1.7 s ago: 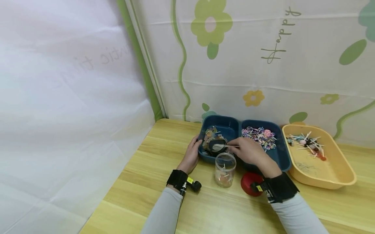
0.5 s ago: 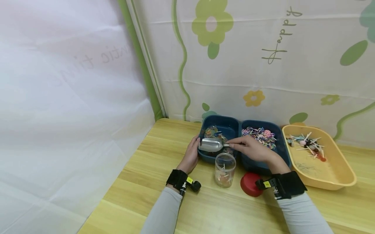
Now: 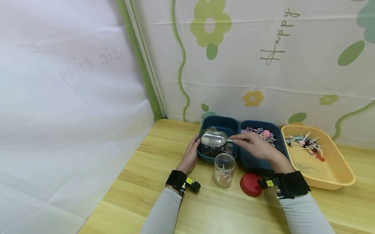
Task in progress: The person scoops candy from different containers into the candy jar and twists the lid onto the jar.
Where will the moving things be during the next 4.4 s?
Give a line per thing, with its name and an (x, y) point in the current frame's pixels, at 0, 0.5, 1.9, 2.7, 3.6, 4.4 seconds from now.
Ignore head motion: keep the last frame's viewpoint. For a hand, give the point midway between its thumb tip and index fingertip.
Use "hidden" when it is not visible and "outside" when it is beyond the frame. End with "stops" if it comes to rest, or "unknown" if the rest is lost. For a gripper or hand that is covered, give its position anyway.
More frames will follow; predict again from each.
metal scoop: (220, 139) (241, 127) (258, 149) (222, 149) (216, 149) (218, 145)
brown and blue lollipops: hidden hidden hidden (210, 151) (205, 150) (206, 144)
right hand: (233, 141) (260, 132) (278, 148) (231, 151) (229, 151) (234, 151)

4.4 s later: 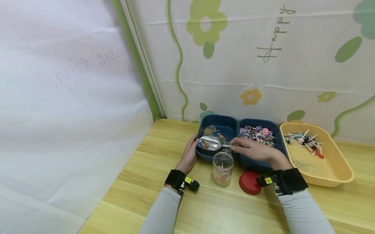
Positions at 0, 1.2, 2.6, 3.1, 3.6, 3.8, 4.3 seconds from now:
metal scoop: (216, 144) (234, 128) (259, 154) (260, 157) (250, 142) (241, 143) (229, 148)
brown and blue lollipops: (204, 144) (223, 126) (245, 158) hidden hidden hidden hidden
right hand: (232, 150) (255, 136) (286, 156) (285, 156) (271, 145) (255, 145) (236, 147)

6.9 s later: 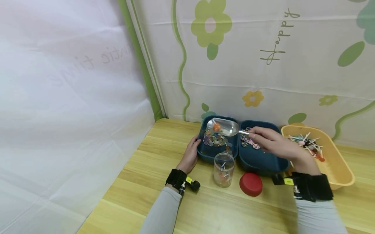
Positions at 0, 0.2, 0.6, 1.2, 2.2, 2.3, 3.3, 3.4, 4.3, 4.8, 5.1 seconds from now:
metal scoop: (229, 129) (244, 122) (260, 130) (263, 153) (262, 158) (262, 156) (237, 144) (237, 145) (228, 146) (224, 144) (221, 145)
orange lollipop: (217, 127) (234, 123) (259, 137) (257, 158) hidden hidden hidden hidden hidden hidden hidden
right hand: (252, 140) (271, 137) (295, 145) (295, 156) (290, 157) (289, 156) (251, 145) (248, 145) (237, 146) (235, 146) (233, 147)

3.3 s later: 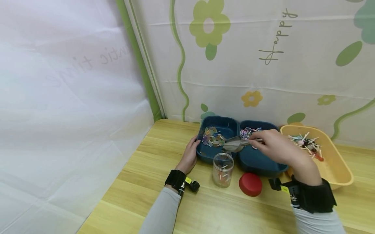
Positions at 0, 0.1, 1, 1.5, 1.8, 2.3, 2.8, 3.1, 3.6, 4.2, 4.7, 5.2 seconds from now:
metal scoop: (237, 144) (236, 146) (227, 146) (223, 145) (221, 145) (218, 146) (217, 148) (215, 149) (215, 147) (216, 143) (220, 138) (232, 125)
amber lollipop: hidden hidden hidden hidden hidden hidden (204, 149) (203, 151) (202, 148) (208, 145) (214, 140) (232, 130)
right hand: (250, 145) (248, 145) (236, 146) (234, 146) (233, 147) (230, 148) (229, 151) (230, 153) (234, 152) (236, 150) (239, 147) (255, 140)

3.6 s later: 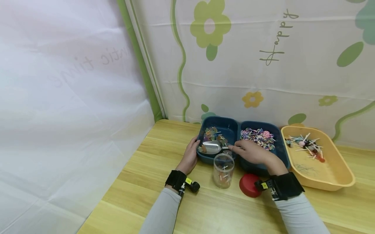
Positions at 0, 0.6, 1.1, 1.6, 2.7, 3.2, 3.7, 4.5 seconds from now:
metal scoop: (216, 148) (216, 144) (220, 138) (232, 126) (258, 146) (258, 159) (259, 157) (233, 140)
amber lollipop: (203, 149) (208, 146) (214, 140) (233, 130) (258, 152) (248, 163) hidden hidden
right hand: (235, 153) (237, 151) (240, 148) (256, 141) (294, 155) (286, 158) (285, 154) (250, 142)

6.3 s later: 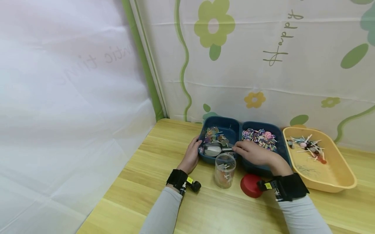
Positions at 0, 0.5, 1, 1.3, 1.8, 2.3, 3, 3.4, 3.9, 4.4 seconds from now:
metal scoop: (217, 150) (217, 147) (221, 142) (233, 130) (263, 142) (261, 161) (255, 147) (242, 147) (236, 147) (232, 147)
pink lollipop: (202, 150) (202, 147) (211, 142) (223, 130) (260, 145) (235, 164) hidden hidden hidden hidden
right hand: (234, 152) (239, 150) (243, 148) (261, 142) (300, 151) (292, 157) (283, 146) (259, 145) (248, 147) (243, 147)

